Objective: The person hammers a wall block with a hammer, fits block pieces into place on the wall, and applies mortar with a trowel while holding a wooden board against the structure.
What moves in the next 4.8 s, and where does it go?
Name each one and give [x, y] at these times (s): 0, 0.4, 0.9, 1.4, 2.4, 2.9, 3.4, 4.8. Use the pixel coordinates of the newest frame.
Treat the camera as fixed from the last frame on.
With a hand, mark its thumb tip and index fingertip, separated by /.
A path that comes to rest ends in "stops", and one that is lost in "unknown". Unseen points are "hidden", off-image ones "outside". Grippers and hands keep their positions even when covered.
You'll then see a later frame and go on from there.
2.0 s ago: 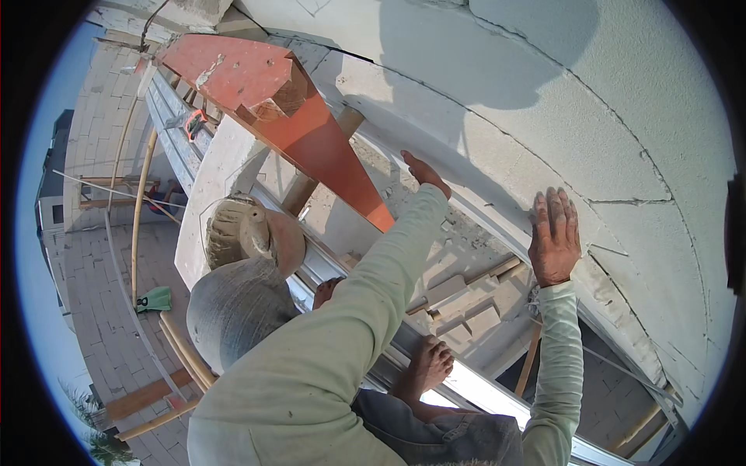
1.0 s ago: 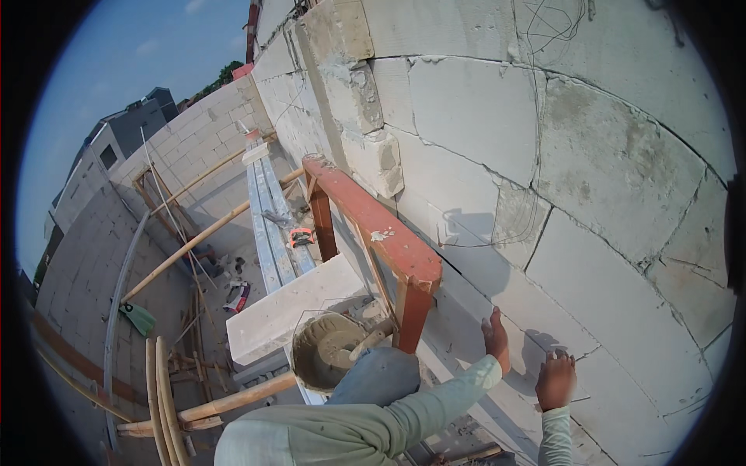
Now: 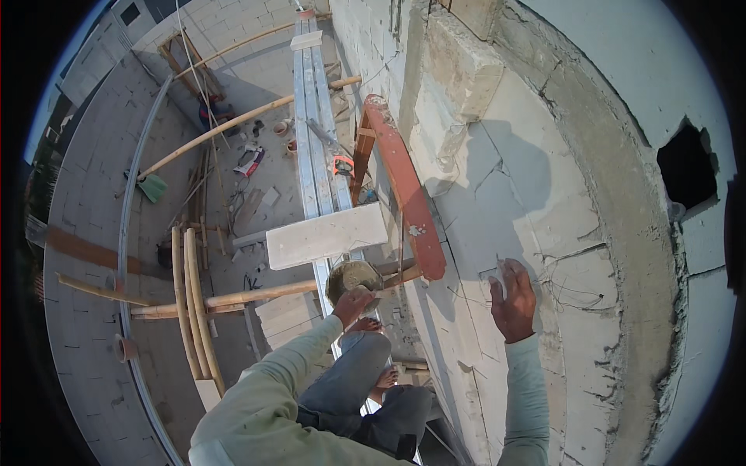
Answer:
left hand: [371, 291]/[372, 294] [243, 398]/[242, 396] [260, 424]/[261, 423] [246, 377]/[249, 377] [281, 414]/[287, 416] [222, 299]/[228, 303] [177, 166]/[179, 174] outside
right hand: [497, 277]/[503, 259] [615, 142]/[610, 111] [605, 147]/[600, 120] [598, 156]/[600, 125] [590, 158]/[598, 131] [543, 84]/[548, 45] outside outside

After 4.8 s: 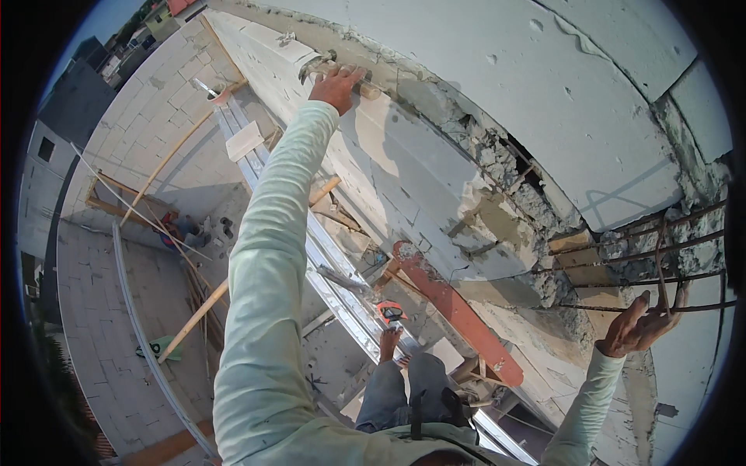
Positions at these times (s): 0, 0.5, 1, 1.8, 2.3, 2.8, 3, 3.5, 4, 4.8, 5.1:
claw hammer with wooden handle: [336, 77] [343, 66] [292, 31] [570, 390] [578, 403] [569, 398] [567, 406] [565, 432] [583, 465] outside outside
left hand: [340, 90]/[360, 66] [347, 77]/[360, 68] [295, 2]/outside [603, 445]/[665, 365] [601, 424]/[639, 376] [579, 407]/[616, 372] [573, 410]/[608, 380] [567, 441]/[587, 418] outside/[593, 458] [610, 425]/[618, 421] [630, 410]/[629, 401]
right hand: [648, 295]/[681, 298] [633, 279]/[679, 277] [627, 260]/[670, 265] [645, 266]/[663, 264] [648, 267]/[665, 264] [647, 272]/[665, 263] [647, 277]/[665, 268] [630, 292]/[660, 282] outside outside outside

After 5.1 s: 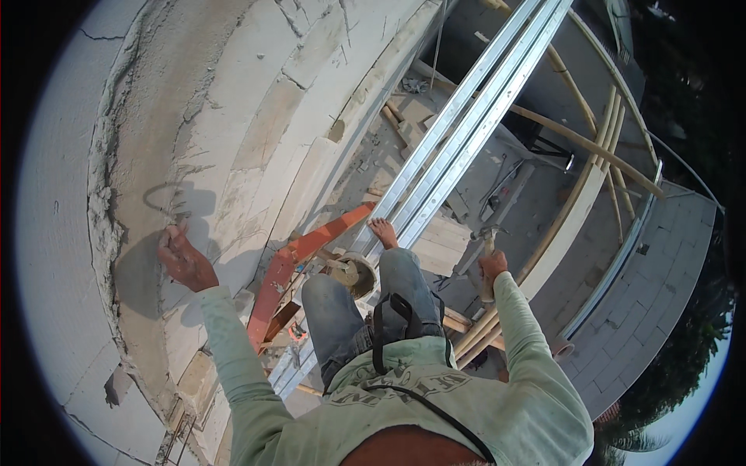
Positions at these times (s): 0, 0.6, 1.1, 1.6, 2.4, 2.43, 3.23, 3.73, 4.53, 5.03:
claw hammer with wooden handle: [487, 256] [484, 262] [503, 237] [507, 178] [387, 117] [384, 120] [357, 152] [348, 173] [339, 196] [334, 210]
left hand: [174, 226]/[175, 225] [190, 211]/[185, 215] [186, 215]/[187, 227] [184, 213]/[182, 228] [227, 222]/[223, 230] [243, 219]/[240, 224] [284, 193]/[294, 205] [291, 198]/[300, 206] stops
right hand: [481, 257]/[485, 257] [479, 272]/[485, 273] [500, 248]/[504, 247] [508, 190]/[512, 185] [400, 122]/[395, 113] [396, 123]/[392, 115] [365, 151]/[358, 147] [357, 171]/[351, 166] [343, 191]/[338, 188] [339, 204]/[332, 200]

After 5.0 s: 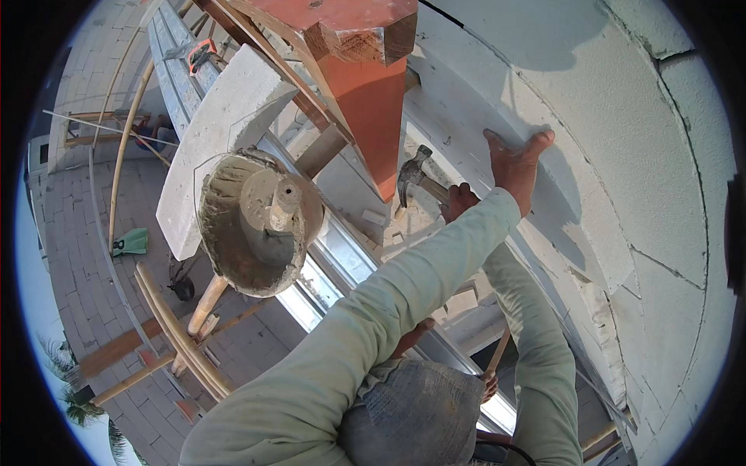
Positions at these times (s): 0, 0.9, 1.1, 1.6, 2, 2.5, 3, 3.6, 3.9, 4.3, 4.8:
claw hammer with wooden handle: [431, 188] [433, 172] [462, 162] [464, 170] [479, 179] [471, 178] [480, 206] [490, 240] [497, 237] [493, 239] [512, 227]
left hand: [543, 135]/[486, 135] [543, 136]/[492, 134] [547, 137]/[488, 134] [547, 141]/[491, 135] [538, 136]/[486, 131] [539, 135]/[498, 126] [536, 129]/[500, 120] [550, 147]/[514, 122] [422, 307]/[421, 300] [477, 261]/[478, 247] [531, 143]/[518, 122]
right hand: [441, 204]/[452, 190] [444, 193]/[456, 183] [460, 188]/[472, 181] [472, 191]/[486, 181] [483, 196]/[483, 181] [482, 202]/[485, 185] [474, 231]/[485, 225] [494, 261]/[506, 255] [502, 256]/[514, 252] [508, 252]/[522, 245] [514, 250]/[528, 245]

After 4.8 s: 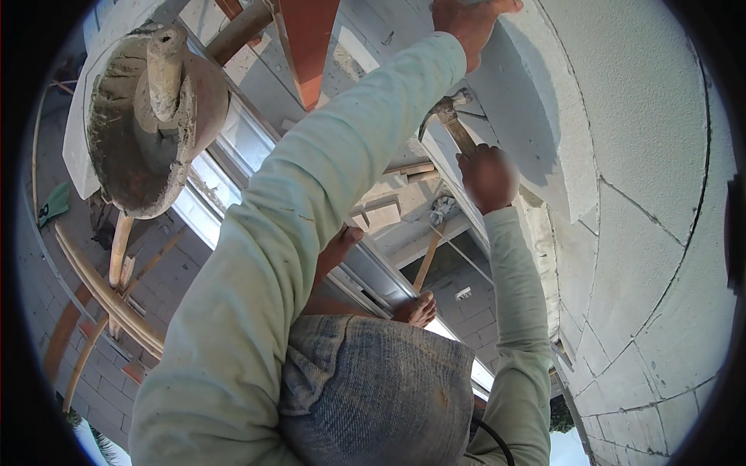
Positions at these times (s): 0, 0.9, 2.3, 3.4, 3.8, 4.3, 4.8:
claw hammer with wooden handle: [459, 133] [432, 148] outside outside outside outside outside
left hand: [502, 42]/[488, 20] [505, 0]/outside [481, 6]/outside [480, 10]/[465, 6] [481, 10]/[470, 8] [488, 19]/outside [509, 28]/outside
right hand: [460, 158]/[475, 155] [439, 171]/[457, 167] outside outside outside outside [537, 7]/outside

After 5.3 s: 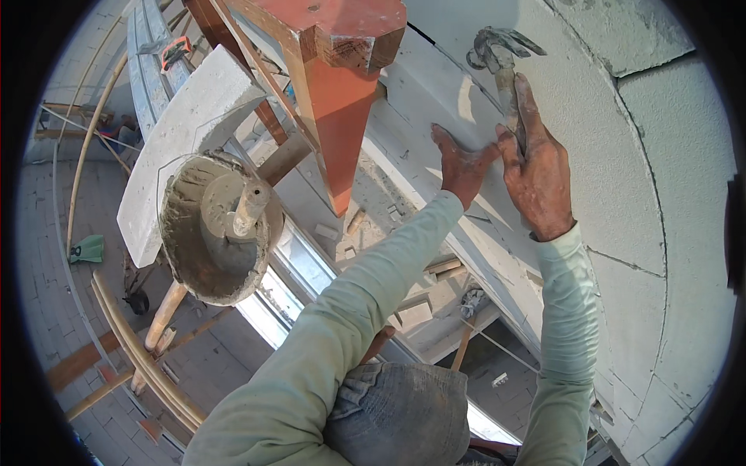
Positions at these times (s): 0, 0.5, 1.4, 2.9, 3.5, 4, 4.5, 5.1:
claw hammer with wooden handle: [506, 84] [505, 109] [478, 437] hidden hidden hidden hidden hidden
left hand: [498, 143]/[439, 125] [453, 129]/[420, 117] [480, 122]/[433, 103] [439, 229]/[430, 178] outside outside [315, 5]/[292, 2] outside
right hand: [508, 132]/[521, 82] [494, 156]/[514, 108] [436, 383]/[447, 373] [441, 371]/[449, 366] [445, 371]/[454, 366] [446, 369]/[457, 362] [436, 365]/[448, 360] [441, 372]/[454, 366]

